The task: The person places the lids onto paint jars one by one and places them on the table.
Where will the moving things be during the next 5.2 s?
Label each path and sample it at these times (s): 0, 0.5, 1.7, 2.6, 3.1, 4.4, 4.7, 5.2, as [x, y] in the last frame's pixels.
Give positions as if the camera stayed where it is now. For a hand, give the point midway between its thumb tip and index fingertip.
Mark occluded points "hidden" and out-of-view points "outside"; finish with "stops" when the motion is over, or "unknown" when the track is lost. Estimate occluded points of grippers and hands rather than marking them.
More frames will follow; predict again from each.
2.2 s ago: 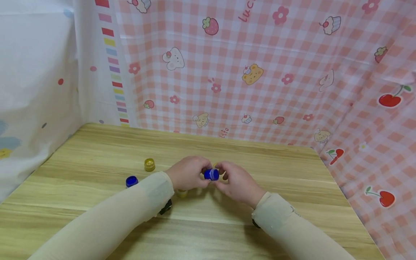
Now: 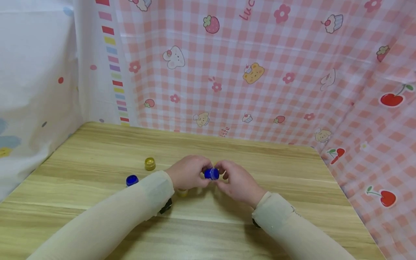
blue paint jar: [208, 174] [208, 174] [208, 174] [208, 174] [208, 173] [205, 171] [201, 170] [193, 165]
blue jar lid: [215, 174] [215, 174] [216, 174] [216, 174] [216, 173] [212, 170] [207, 169] [196, 163]
left hand: [209, 176] [210, 176] [210, 176] [210, 176] [209, 176] [207, 173] [205, 172] [197, 167]
right hand: [213, 174] [213, 174] [213, 175] [213, 175] [214, 175] [210, 171] [214, 170] [231, 164]

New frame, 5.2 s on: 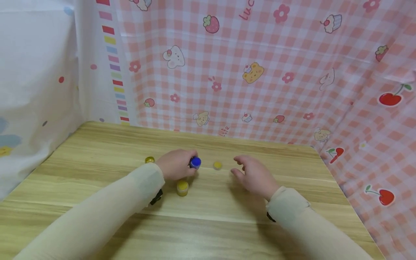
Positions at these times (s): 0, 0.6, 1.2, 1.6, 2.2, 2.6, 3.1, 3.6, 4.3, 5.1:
blue paint jar: [192, 164] [187, 167] [187, 170] stops
blue jar lid: [196, 162] [189, 164] stops
left hand: [197, 167] [190, 168] [188, 171] [189, 171] [190, 161] [182, 142] [171, 140] [162, 143] [156, 160] [155, 164]
right hand: [231, 163] [252, 156] [256, 155] unknown

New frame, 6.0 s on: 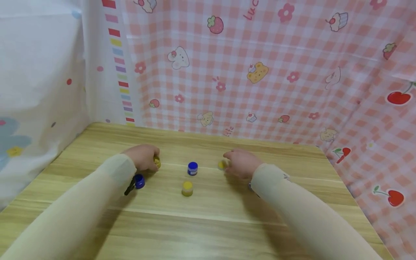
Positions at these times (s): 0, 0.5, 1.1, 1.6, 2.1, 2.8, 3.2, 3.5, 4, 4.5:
yellow paint jar: [157, 162] [156, 163] [156, 163] [156, 162] [156, 162] [156, 163] [155, 161] [157, 155] [167, 156] [182, 161]
yellow jar lid: [222, 165] [221, 164] [219, 165] hidden hidden hidden [220, 164] [224, 160] [222, 158] [214, 162]
left hand: [160, 164] [160, 164] [160, 165] [159, 165] [159, 165] [160, 164] [159, 163] [162, 161] [170, 161] [183, 164]
right hand: [223, 162] [219, 163] [219, 165] [218, 164] [218, 164] [219, 165] [220, 163] [221, 162] [217, 159] [209, 163]

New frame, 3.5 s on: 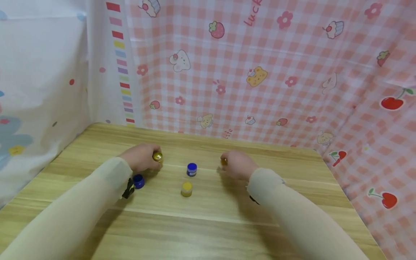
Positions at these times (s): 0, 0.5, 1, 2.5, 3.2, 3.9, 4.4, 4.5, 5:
yellow paint jar: [157, 156] [167, 157] [182, 162] [197, 174] [197, 174] stops
yellow jar lid: [224, 161] [221, 159] [213, 163] [205, 172] stops
left hand: [162, 162] [170, 162] [183, 165] [199, 177] [199, 178] stops
right hand: [220, 163] [216, 160] [209, 164] [204, 173] stops

